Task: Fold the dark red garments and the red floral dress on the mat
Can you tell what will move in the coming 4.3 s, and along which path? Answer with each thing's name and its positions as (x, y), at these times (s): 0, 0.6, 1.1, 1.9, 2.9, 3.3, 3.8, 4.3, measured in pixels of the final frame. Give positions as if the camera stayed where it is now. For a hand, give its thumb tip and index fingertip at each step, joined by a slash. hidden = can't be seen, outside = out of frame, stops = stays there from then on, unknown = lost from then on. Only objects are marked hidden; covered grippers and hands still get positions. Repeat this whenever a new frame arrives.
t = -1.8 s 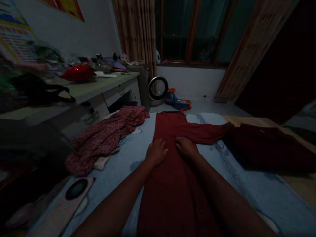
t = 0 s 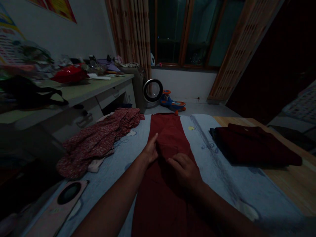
left hand: (162, 134)/(169, 138) (163, 164)/(160, 149) (156, 178)/(157, 162) (152, 189)/(156, 181) (169, 130)/(172, 128) (166, 126)/(168, 127) (158, 129)/(159, 125) (156, 127)/(158, 124)
right hand: (173, 166)/(165, 161) (179, 184)/(176, 166) (180, 194)/(170, 189) (175, 189)/(172, 188) (178, 139)/(176, 138) (179, 137)/(177, 140) (179, 138)/(179, 142) (172, 141)/(170, 135)

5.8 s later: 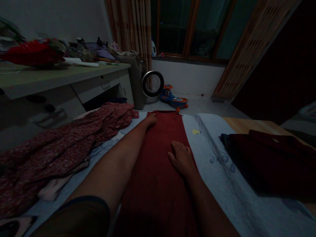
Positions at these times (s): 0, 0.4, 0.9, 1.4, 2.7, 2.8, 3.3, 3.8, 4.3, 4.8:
dark red long-sleeved shirt: (162, 166) (162, 167) (162, 173) (163, 177) (161, 168) (160, 167) stops
left hand: (157, 120)/(159, 118) (155, 124)/(154, 115) (150, 158)/(154, 149) (148, 188)/(150, 163) (164, 136)/(163, 130) (164, 134)/(163, 129) (161, 123)/(159, 121) (162, 128)/(160, 124) (164, 125)/(158, 119) (162, 129)/(161, 124)
right hand: (170, 152)/(170, 142) (170, 152)/(170, 142) (171, 150)/(171, 139) (166, 153)/(164, 143) (166, 146)/(166, 138) (167, 145)/(167, 139) (177, 143)/(175, 145) (177, 142)/(176, 141) (163, 149)/(163, 138) (162, 149)/(164, 138)

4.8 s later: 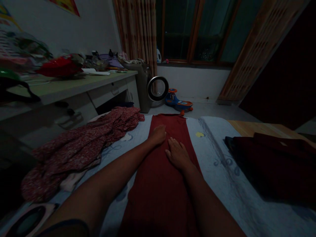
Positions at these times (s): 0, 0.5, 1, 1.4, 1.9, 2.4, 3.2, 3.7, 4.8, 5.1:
dark red long-sleeved shirt: (165, 166) (166, 170) (166, 178) (170, 182) stops
left hand: (166, 132)/(165, 126) (171, 141)/(169, 134) (163, 177)/(164, 162) (164, 179)/(167, 164) (175, 186)/(176, 171) (175, 186)/(176, 171) (181, 202)/(178, 172) (182, 210)/(176, 169) (180, 199)/(171, 168) (173, 188)/(163, 166)
right hand: (166, 150)/(168, 140) (171, 147)/(176, 140) (169, 164)/(168, 152) (190, 175)/(191, 172) (183, 186)/(185, 185) (183, 187)/(183, 187) (186, 181)/(188, 183) (181, 175)/(179, 164) (176, 177)/(177, 163) (175, 177)/(177, 163)

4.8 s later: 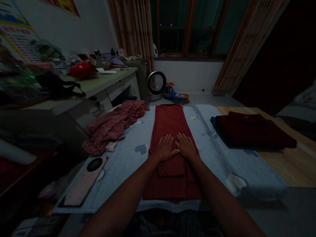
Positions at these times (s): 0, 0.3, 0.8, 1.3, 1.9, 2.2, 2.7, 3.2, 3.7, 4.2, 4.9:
left hand: (179, 151)/(173, 137) (175, 146)/(167, 137) (169, 145)/(162, 137) (176, 148)/(173, 138) (175, 147)/(173, 138) (174, 147)/(173, 138) (173, 147)/(170, 138) (171, 147)/(170, 138) (169, 146)/(168, 138) (175, 151)/(175, 143) (171, 153)/(167, 143)
right hand: (176, 142)/(177, 135) (176, 142)/(177, 135) (176, 142)/(177, 135) (176, 142)/(177, 135) (182, 141)/(185, 134) (178, 141)/(175, 134) (178, 142)/(181, 135) (176, 141)/(176, 133) (178, 147)/(180, 138) (179, 147)/(180, 139) (180, 145)/(178, 137)

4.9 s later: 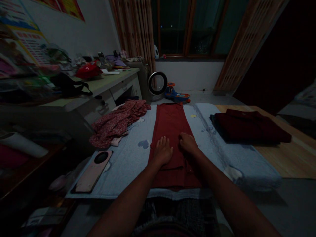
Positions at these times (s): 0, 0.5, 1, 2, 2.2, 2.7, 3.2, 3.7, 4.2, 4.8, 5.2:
left hand: (172, 147)/(168, 139) (173, 148)/(167, 139) (173, 148)/(168, 138) (172, 142)/(171, 135) (174, 139)/(173, 132) (173, 138)/(166, 131) (170, 138)/(167, 130) (170, 138)/(167, 131) (175, 127)/(176, 122) (178, 130)/(175, 122) (178, 130)/(176, 123)
right hand: (180, 140)/(178, 134) (174, 143)/(176, 135) (182, 141)/(185, 136) (176, 140)/(179, 133) (176, 139)/(179, 133) (177, 139)/(183, 133) (172, 134)/(174, 128) (174, 133)/(180, 127) (176, 132)/(180, 127) (187, 129)/(185, 129) (184, 130)/(185, 129)

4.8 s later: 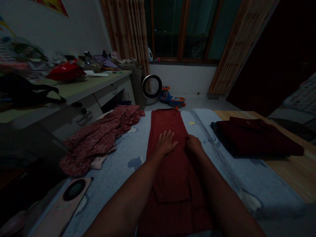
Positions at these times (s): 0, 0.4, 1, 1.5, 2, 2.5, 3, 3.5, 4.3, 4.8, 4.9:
left hand: (177, 142)/(173, 133) (177, 142)/(174, 133) (176, 141)/(174, 133) (172, 140)/(172, 132) (169, 138)/(166, 131) (169, 139)/(166, 131) (167, 139)/(165, 131) (167, 138)/(165, 132) (162, 132)/(159, 130) (167, 128)/(166, 125) (167, 128)/(166, 125)
right hand: (187, 140)/(184, 139) (184, 141)/(184, 139) (190, 138)/(190, 135) (177, 136)/(173, 130) (174, 140)/(175, 133) (177, 137)/(175, 130) (175, 137)/(180, 132) (171, 134)/(169, 129) stops

